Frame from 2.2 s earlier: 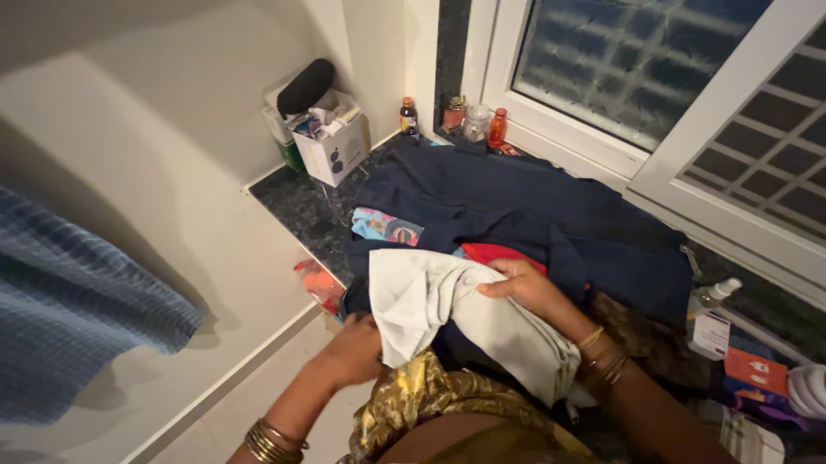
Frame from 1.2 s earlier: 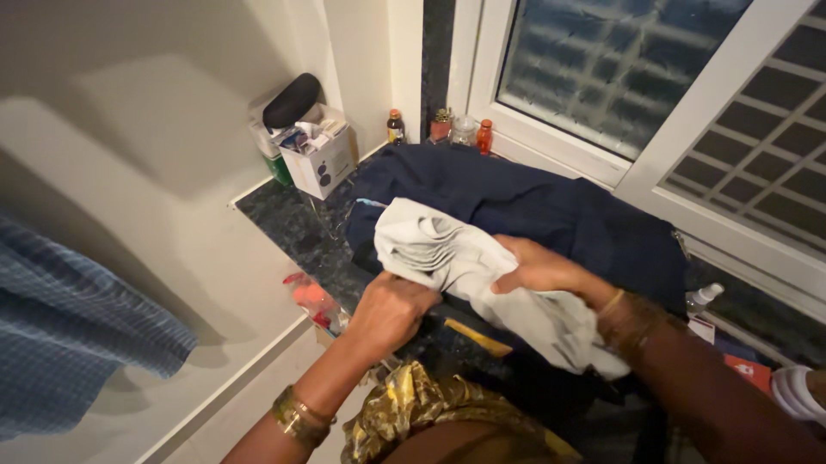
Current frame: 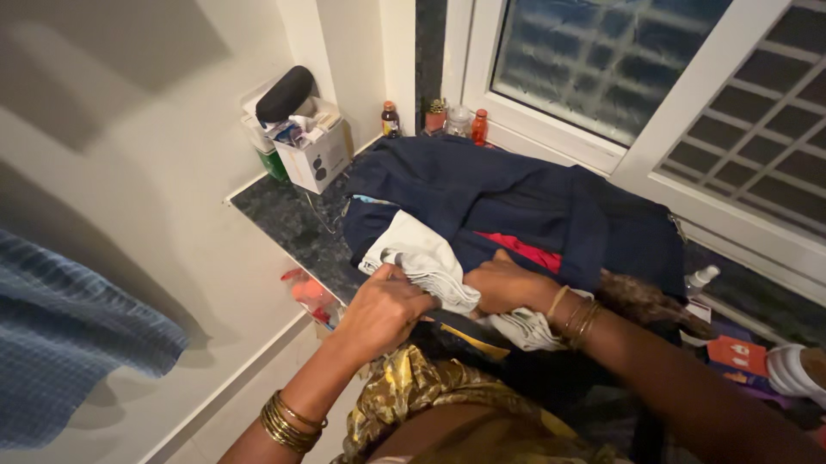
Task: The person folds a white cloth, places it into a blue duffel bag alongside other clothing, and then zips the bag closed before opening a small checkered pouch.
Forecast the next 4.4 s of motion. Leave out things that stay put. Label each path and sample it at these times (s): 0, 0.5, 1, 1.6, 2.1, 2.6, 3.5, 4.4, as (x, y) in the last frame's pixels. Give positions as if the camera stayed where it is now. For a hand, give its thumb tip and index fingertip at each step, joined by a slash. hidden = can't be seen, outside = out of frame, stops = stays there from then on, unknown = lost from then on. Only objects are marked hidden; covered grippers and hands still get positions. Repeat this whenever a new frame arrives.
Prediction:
folded white cloth: (449, 278) (476, 302) (476, 298) (477, 305) (466, 313) (462, 296) (447, 302) (445, 302)
navy blue duffel bag: (516, 226) (516, 232) (514, 224) (515, 230) (510, 232) (509, 235) (503, 233) (497, 233)
left hand: (423, 314)/(430, 311) (428, 322)/(434, 311) (423, 322)/(437, 308) (436, 323)/(445, 308) (435, 334)/(439, 319) (532, 362)/(548, 332) (534, 324)/(539, 307) (537, 328)/(539, 312)
right hand: (476, 319)/(477, 302) (527, 287)/(524, 297) (597, 331)/(569, 308) (583, 355)/(553, 317) (578, 370)/(584, 354) (596, 388)/(579, 368) (606, 381)/(589, 358) (598, 378)/(587, 367)

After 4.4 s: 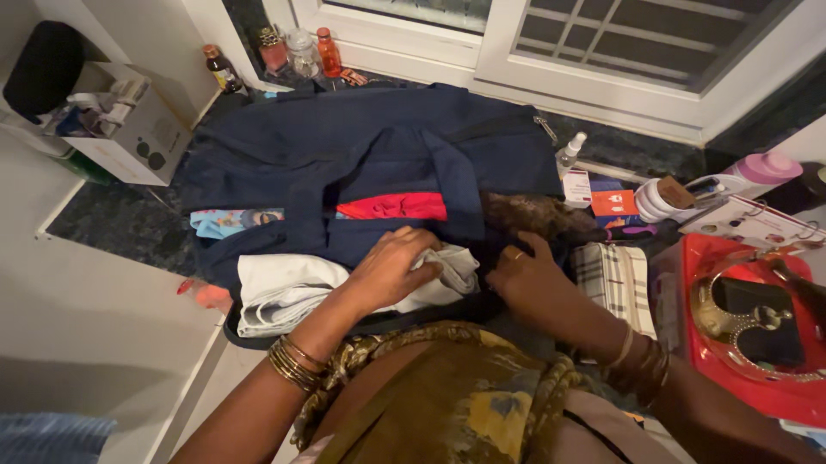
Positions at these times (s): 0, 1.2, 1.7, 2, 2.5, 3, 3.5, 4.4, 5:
folded white cloth: (338, 284) (336, 289) (334, 290) (339, 289) (338, 291) (335, 291) (325, 270) (327, 287) (315, 300)
left hand: (437, 272)/(435, 254) (440, 287)/(441, 268) (435, 296)/(458, 264) (433, 299)/(458, 269) (434, 300)/(458, 269) (431, 300)/(452, 272) (436, 260)/(447, 237) (453, 288)/(461, 278) (427, 298)/(442, 280)
right hand: (508, 290)/(496, 284) (494, 294)/(480, 276) (515, 307)/(495, 283) (525, 311)/(508, 283) (474, 325)/(470, 305) (513, 330)/(508, 316) (483, 293)/(498, 276) (481, 299)/(482, 280) (465, 308)/(470, 294)

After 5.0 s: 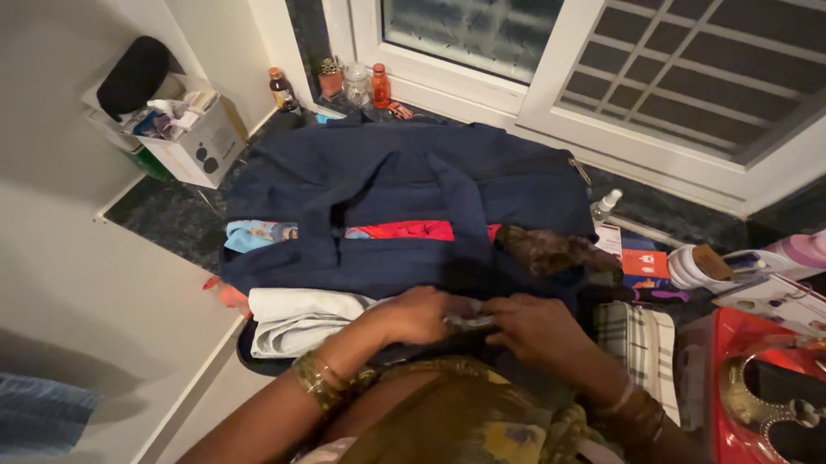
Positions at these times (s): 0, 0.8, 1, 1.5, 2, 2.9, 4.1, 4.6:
navy blue duffel bag: (407, 213) (414, 211) (413, 212) (414, 213) (415, 210) (419, 214) stops
left hand: (454, 328)/(470, 312) (331, 282)/(321, 272) (324, 284)/(316, 263) (314, 295)/(309, 260) (269, 287)/(266, 264) (273, 300)/(264, 304) (266, 309)/(269, 294) (270, 309)/(268, 291)
right hand: (491, 343)/(498, 329) (462, 297)/(456, 286) (457, 291)/(451, 283) (466, 274)/(466, 272) (470, 286)/(468, 282) (481, 348)/(467, 329) (470, 343)/(467, 334) (477, 343)/(466, 328)

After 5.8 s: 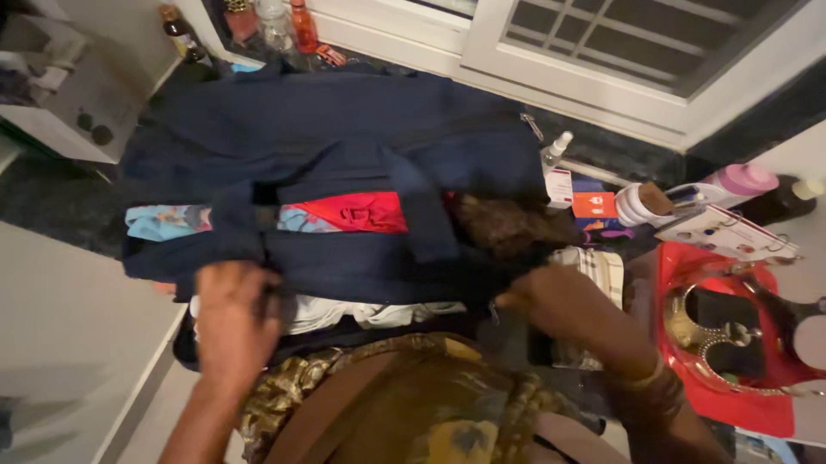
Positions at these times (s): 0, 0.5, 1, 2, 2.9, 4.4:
navy blue duffel bag: (336, 183) (371, 181) (370, 183) (371, 181) stops
left hand: (268, 304)/(270, 280) (396, 291)/(404, 284) (416, 297)/(414, 290) (409, 309)/(413, 304) (444, 320)/(430, 310) (446, 304)/(433, 304)
right hand: (498, 301)/(519, 303) (512, 327)/(525, 325) (522, 313)/(523, 309) (485, 305)/(496, 309) (443, 295)/(455, 300) (467, 320)/(474, 293)

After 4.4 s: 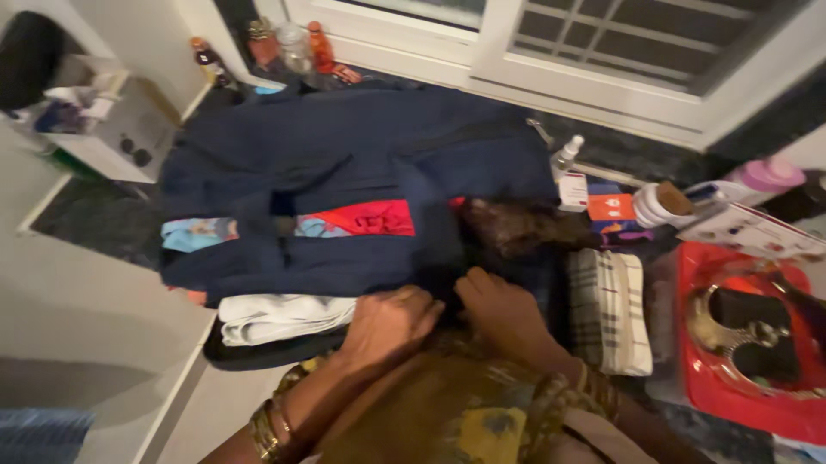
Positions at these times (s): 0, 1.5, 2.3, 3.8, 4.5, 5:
navy blue duffel bag: (359, 193) (355, 206) (357, 209) (372, 208) stops
left hand: (436, 309)/(423, 310) (355, 333)/(346, 339) (221, 338)/(216, 341) (202, 303)/(207, 311) (192, 308)/(200, 310) (195, 305)/(202, 307)
right hand: (459, 323)/(464, 296) (467, 314)/(471, 305) (467, 317)/(474, 309) (408, 323)/(416, 315) (287, 330)/(290, 318) (281, 348)/(289, 340)

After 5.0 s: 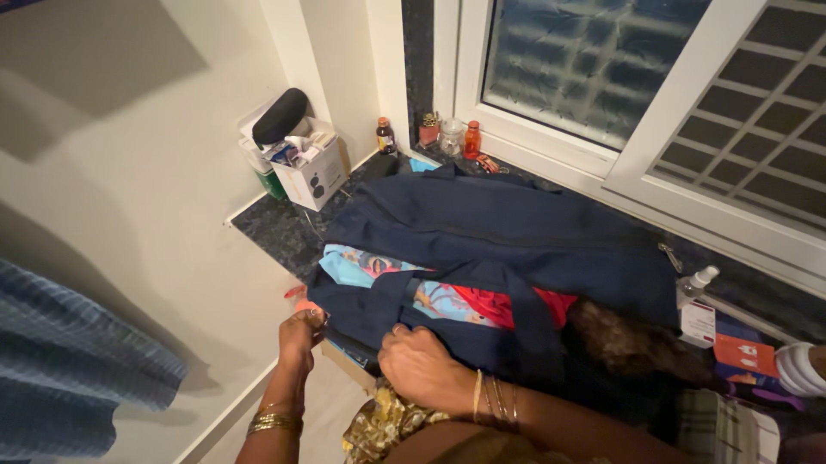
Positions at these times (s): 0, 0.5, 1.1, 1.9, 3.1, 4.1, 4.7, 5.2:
light blue printed garment: (359, 266) (359, 266) (359, 266) (359, 266) (359, 266) (343, 253) (333, 249) (333, 249)
left hand: (319, 311)/(324, 315) (320, 302)/(327, 309) (329, 302)/(335, 302) (335, 247)/(343, 242) (318, 239)/(313, 234) (302, 235)/(293, 229) (299, 235)/(290, 225) (304, 231)/(295, 226)
right hand: (391, 372)/(398, 368) (391, 373)/(397, 370) (392, 364)/(398, 361) (448, 305)/(441, 276) (369, 291)/(360, 277) (355, 280)/(353, 274) (360, 272)/(358, 281) (358, 260)/(366, 260)

